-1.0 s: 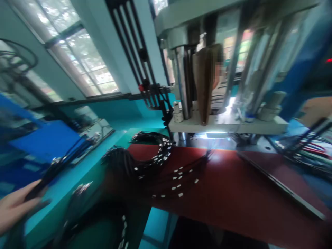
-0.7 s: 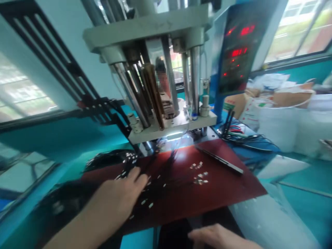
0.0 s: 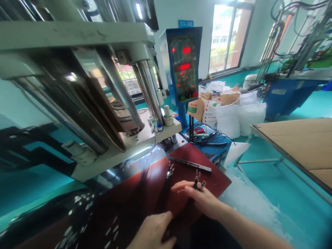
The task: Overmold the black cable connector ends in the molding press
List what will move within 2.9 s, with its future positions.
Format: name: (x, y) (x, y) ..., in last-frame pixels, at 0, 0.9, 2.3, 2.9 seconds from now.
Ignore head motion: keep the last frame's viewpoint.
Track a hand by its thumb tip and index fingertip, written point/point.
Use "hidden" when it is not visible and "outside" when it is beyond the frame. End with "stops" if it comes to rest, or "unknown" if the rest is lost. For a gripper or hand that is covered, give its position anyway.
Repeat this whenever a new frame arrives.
bunch of black cables with connector ends: (187, 199) (198, 192) (191, 178) (192, 178)
left hand: (169, 235)/(174, 225) (206, 178)/(206, 183) (201, 177)/(197, 182) (199, 176)/(197, 181)
right hand: (185, 188)/(175, 189) (187, 165)/(180, 162) (200, 167)/(194, 171) (199, 168)/(193, 170)

